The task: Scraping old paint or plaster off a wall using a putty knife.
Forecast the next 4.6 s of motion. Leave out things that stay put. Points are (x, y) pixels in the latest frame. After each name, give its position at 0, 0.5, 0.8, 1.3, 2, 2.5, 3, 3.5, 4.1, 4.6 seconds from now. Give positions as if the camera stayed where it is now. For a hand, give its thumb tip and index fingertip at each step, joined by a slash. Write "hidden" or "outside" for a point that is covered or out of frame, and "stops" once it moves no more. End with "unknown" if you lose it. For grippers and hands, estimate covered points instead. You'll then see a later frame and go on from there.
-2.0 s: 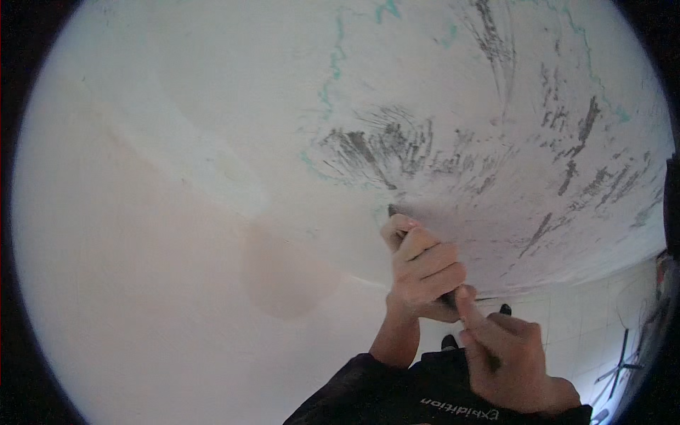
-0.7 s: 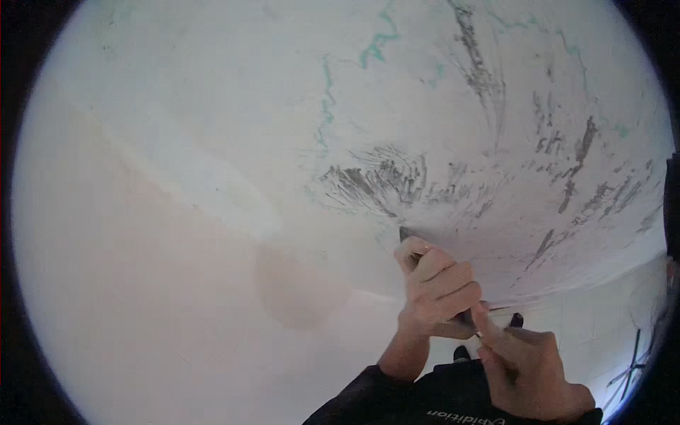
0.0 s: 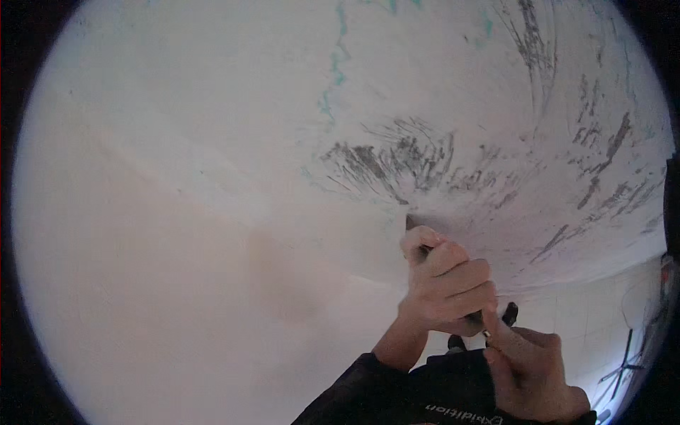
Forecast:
metal putty knife with yellow wooden handle: (463, 297) (465, 294) (456, 284) (451, 290) (436, 278) (506, 323) (534, 323) (585, 316) (623, 317) (613, 312)
left hand: (490, 302)/(465, 298) (492, 296)/(472, 295) (484, 284)/(466, 292) (490, 286)/(473, 285) (467, 279)/(455, 275) (476, 285)/(431, 237) (499, 226)/(475, 191) (539, 202)/(496, 163) (578, 204)/(596, 123) (547, 218)/(562, 114)
right hand: (491, 353)/(482, 304) (490, 352)/(484, 306) (488, 346)/(483, 297) (485, 346)/(483, 300) (472, 332)/(464, 290) (524, 353)/(524, 329) (545, 360)/(548, 340) (591, 352)/(591, 333) (630, 339)/(621, 329) (624, 335)/(621, 322)

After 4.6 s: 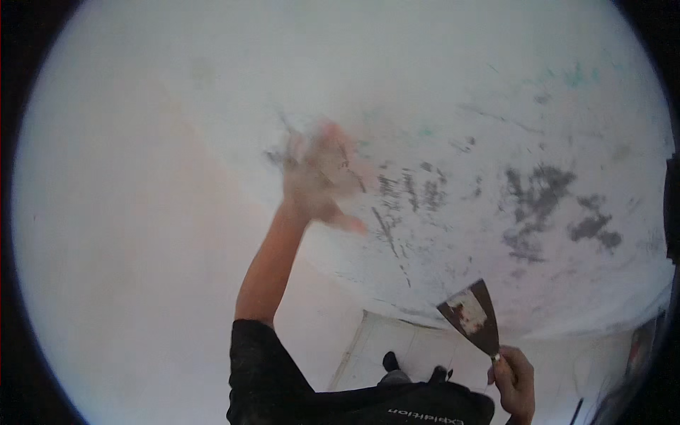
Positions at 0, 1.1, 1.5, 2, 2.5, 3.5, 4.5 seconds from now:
metal putty knife with yellow wooden handle: (483, 333) (479, 316) (498, 320) (407, 271) (354, 197) (342, 186) (335, 181)
left hand: (339, 184)/(311, 126) (383, 230)/(377, 208) (359, 346)/(350, 344) (358, 276)/(362, 262) (365, 191)/(374, 179) (366, 180)/(365, 174) (359, 171)/(361, 168)
right hand: (496, 366)/(496, 350) (496, 350)/(494, 337) (506, 354)/(506, 340) (429, 311)/(432, 276) (365, 242)/(364, 210) (343, 228)/(349, 197) (332, 225)/(342, 194)

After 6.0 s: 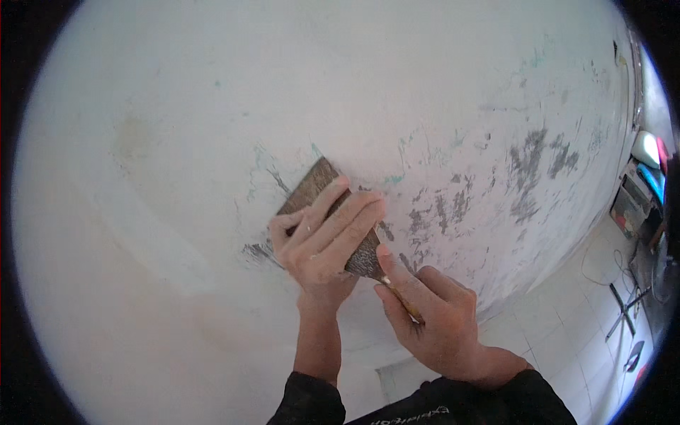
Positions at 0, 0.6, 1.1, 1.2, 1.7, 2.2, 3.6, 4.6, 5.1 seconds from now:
metal putty knife with yellow wooden handle: (357, 246) (343, 234) (340, 229) (352, 240) (351, 226) (394, 256) (573, 322) (575, 178) (573, 147)
right hand: (381, 289)/(379, 245) (375, 289)/(377, 241) (371, 284)/(372, 233) (373, 282)/(374, 230) (373, 272)/(372, 221) (422, 295)/(430, 251) (579, 350)/(575, 332) (586, 206)/(585, 183) (589, 167)/(583, 143)

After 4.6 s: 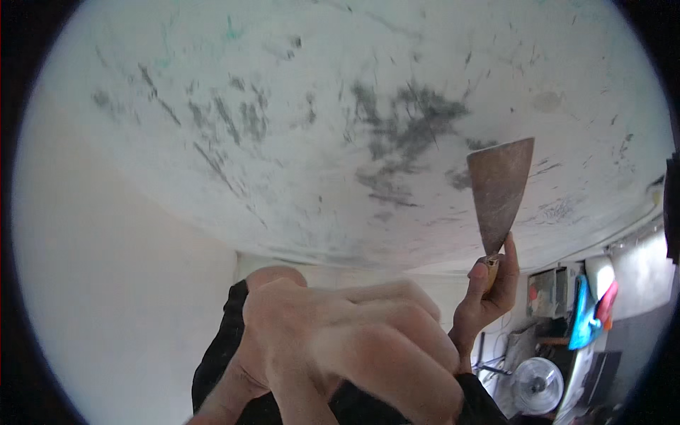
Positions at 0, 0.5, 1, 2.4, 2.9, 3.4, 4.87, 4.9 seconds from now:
metal putty knife with yellow wooden handle: (496, 221) (524, 186) (525, 166) (542, 146) (464, 137) (425, 114) (418, 125) (416, 127)
left hand: outside outside/(549, 379) (515, 169)/(553, 139) (542, 150)/(557, 98) (482, 103)/(470, 80) (476, 99)/(451, 90) (463, 100)/(441, 95) (464, 102)/(443, 98)
right hand: (479, 264)/(505, 239) (524, 228)/(543, 197) (527, 212)/(554, 174) (555, 195)/(566, 153) (509, 202)/(510, 130) (474, 211)/(476, 132) (476, 242)/(469, 148) (473, 241)/(469, 146)

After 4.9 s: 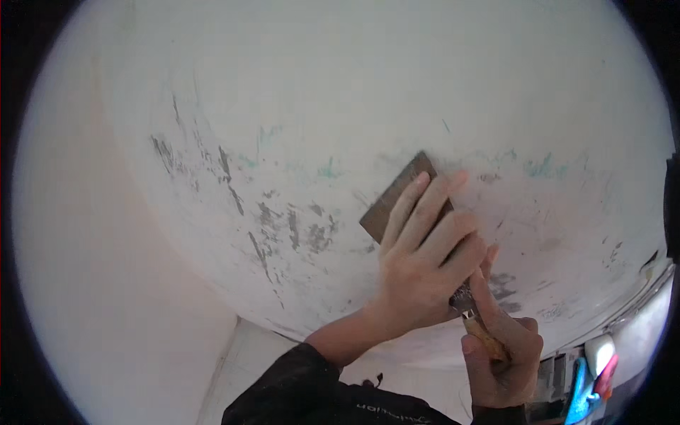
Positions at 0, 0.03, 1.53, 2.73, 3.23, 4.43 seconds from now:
metal putty knife with yellow wooden handle: (446, 271) (444, 272) (421, 265) (412, 277) (406, 270) (408, 256)
left hand: (480, 254)/(466, 253) (480, 256)/(467, 255) (451, 263)/(441, 253) (445, 253)/(433, 255) (440, 248)/(426, 252) (448, 245)/(432, 248)
right hand: (473, 350)/(478, 286) (472, 350)/(478, 285) (427, 338)/(455, 284) (419, 344)/(431, 284) (420, 341)/(429, 275) (421, 335)/(437, 268)

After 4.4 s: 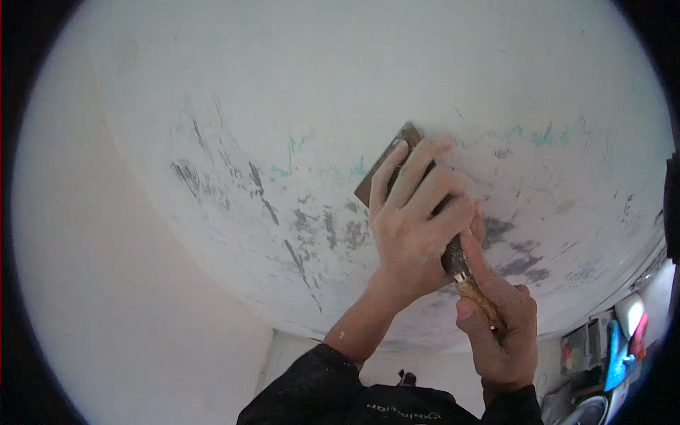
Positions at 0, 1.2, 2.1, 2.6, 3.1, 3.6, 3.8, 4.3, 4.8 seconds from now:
metal putty knife with yellow wooden handle: (442, 236) (428, 257) (414, 262) (367, 282) (406, 342) (411, 373) (406, 405) outside outside
left hand: (475, 220)/(462, 225) (458, 228)/(446, 243) (441, 232)/(429, 248) (379, 255)/(374, 258) outside (357, 386)/(386, 352) (364, 411)/(379, 390) outside outside
right hand: (465, 307)/(469, 243) (454, 322)/(452, 263) (433, 324)/(432, 267) (385, 337)/(389, 284) (429, 363)/(423, 347) (443, 382)/(427, 373) (461, 381)/(440, 368) (549, 376)/(533, 390) (541, 421)/outside

